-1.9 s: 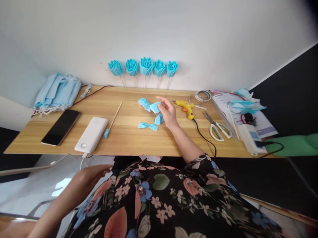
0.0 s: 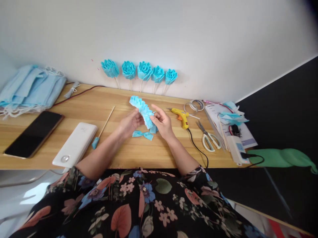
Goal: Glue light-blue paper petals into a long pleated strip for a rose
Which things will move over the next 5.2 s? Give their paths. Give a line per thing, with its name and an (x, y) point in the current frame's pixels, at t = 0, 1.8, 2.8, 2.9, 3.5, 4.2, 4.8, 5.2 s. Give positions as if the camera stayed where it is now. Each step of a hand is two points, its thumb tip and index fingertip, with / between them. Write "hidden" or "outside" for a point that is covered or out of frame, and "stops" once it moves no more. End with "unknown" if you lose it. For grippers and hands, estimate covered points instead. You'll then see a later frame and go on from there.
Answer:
light-blue pleated petal strip: (144, 110) (145, 119) (147, 126) (147, 127) (147, 131) (147, 131) (148, 127) (147, 125)
left hand: (142, 107)/(144, 112) (146, 112)/(141, 119) (150, 116)/(144, 120) (151, 118)/(145, 122) (152, 122)/(147, 126) (152, 122)/(148, 125) (149, 116)/(144, 123) (147, 116)/(143, 121)
right hand: (149, 116)/(150, 105) (149, 117)/(151, 124) (151, 115)/(154, 124) (150, 114)/(153, 121) (152, 114)/(155, 121) (155, 111)/(154, 117) (151, 113)/(152, 104) (149, 115)/(151, 104)

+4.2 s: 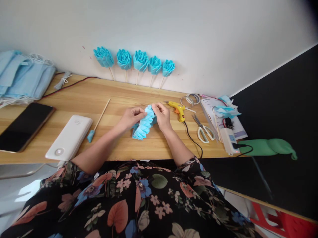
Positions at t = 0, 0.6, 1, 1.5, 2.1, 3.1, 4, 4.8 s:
light-blue pleated petal strip: (145, 123) (145, 119) (144, 117) (144, 115) (143, 114) (145, 116) (143, 112) (144, 110)
left hand: (149, 114)/(145, 117) (146, 107)/(141, 115) (144, 108)/(140, 113) (142, 106)/(139, 114) (144, 105)/(138, 113) (145, 109)/(140, 115) (144, 104)/(138, 113) (144, 105)/(139, 113)
right hand: (152, 103)/(151, 110) (148, 105)/(149, 96) (146, 107)/(148, 96) (147, 107)/(147, 96) (146, 108)/(147, 96) (149, 106)/(147, 97) (145, 108)/(146, 98) (145, 109)/(145, 98)

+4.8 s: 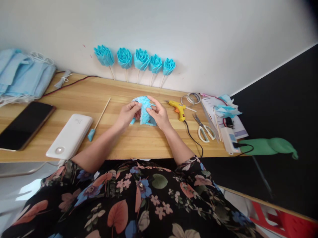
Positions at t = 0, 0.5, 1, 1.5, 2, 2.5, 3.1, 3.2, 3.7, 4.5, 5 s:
light-blue pleated petal strip: (144, 109) (145, 107) (145, 105) (144, 105) (145, 104) (139, 98) (132, 80) (131, 79) (140, 94) (146, 99) (148, 101)
light-blue folded paper petal: hidden hidden hidden hidden hidden (151, 116) (154, 107) (154, 108) hidden hidden hidden
left hand: (145, 104)/(140, 112) (144, 109)/(142, 109) (144, 111)/(143, 106) (142, 110)/(141, 106) (144, 110)/(143, 106) (140, 105)/(137, 102) (136, 91)/(131, 83) (135, 90)/(131, 82) (142, 100)/(140, 93) (148, 108)/(145, 98) (151, 112)/(149, 99)
right hand: (145, 108)/(146, 96) (149, 105)/(147, 96) (145, 107)/(147, 95) (146, 106)/(147, 95) (154, 101)/(150, 96) (152, 103)/(147, 96) (154, 99)/(153, 88) (155, 101)/(154, 88) (156, 104)/(151, 100) (154, 106)/(152, 112) (151, 109)/(147, 105)

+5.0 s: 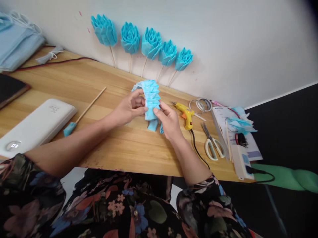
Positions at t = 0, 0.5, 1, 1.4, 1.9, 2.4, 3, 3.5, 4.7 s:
light-blue pleated petal strip: (151, 97) (147, 92) (150, 95) (152, 95) (148, 95) (148, 94) (136, 83) (136, 83) (140, 85)
yellow hot glue gun: (186, 114) (186, 114) (186, 114) (186, 114) (186, 114) (186, 114) (185, 113) (184, 110) (173, 114)
left hand: (152, 112)/(152, 95) (149, 104)/(146, 91) (151, 107)/(150, 94) (154, 112)/(154, 97) (150, 110)/(150, 93) (151, 108)/(148, 92) (143, 96)/(134, 86) (141, 95)/(136, 86) (145, 96)/(139, 90)
right hand: (153, 108)/(149, 102) (152, 109)/(152, 95) (154, 108)/(151, 97) (150, 110)/(152, 96) (158, 105)/(154, 96) (160, 103)/(159, 93) (187, 119)/(188, 120) (184, 120)/(185, 115) (170, 117)/(163, 122)

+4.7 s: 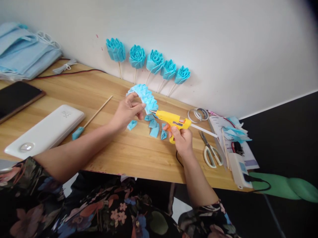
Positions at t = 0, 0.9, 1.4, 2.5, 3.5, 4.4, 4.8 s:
left hand: (148, 105)/(143, 100) (147, 110)/(145, 100) (148, 110)/(146, 100) (148, 111)/(146, 100) (148, 110)/(147, 101) (146, 108)/(144, 103) (148, 108)/(143, 106)

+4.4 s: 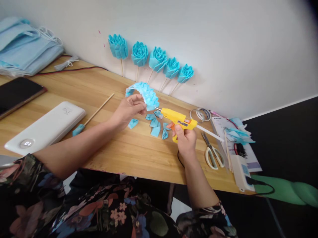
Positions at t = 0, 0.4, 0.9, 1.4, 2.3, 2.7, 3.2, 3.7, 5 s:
light-blue pleated petal strip: (146, 93) (146, 98) (149, 100) (152, 102) (152, 102) (152, 101) (152, 102) (152, 102) (148, 93)
left hand: (148, 106)/(146, 102) (150, 106)/(144, 104) (151, 105)/(146, 105) (153, 106)/(147, 108) (152, 104)/(148, 106) (150, 104)/(147, 106) (152, 104)/(147, 107) (153, 104)/(147, 107) (147, 96)/(140, 97)
right hand: (175, 124)/(168, 129) (173, 125)/(166, 128) (171, 125)/(165, 129) (171, 125)/(165, 131) (176, 124)/(174, 132) (179, 123)/(175, 130) (179, 123)/(175, 129) (179, 122)/(175, 131) (166, 111)/(163, 112)

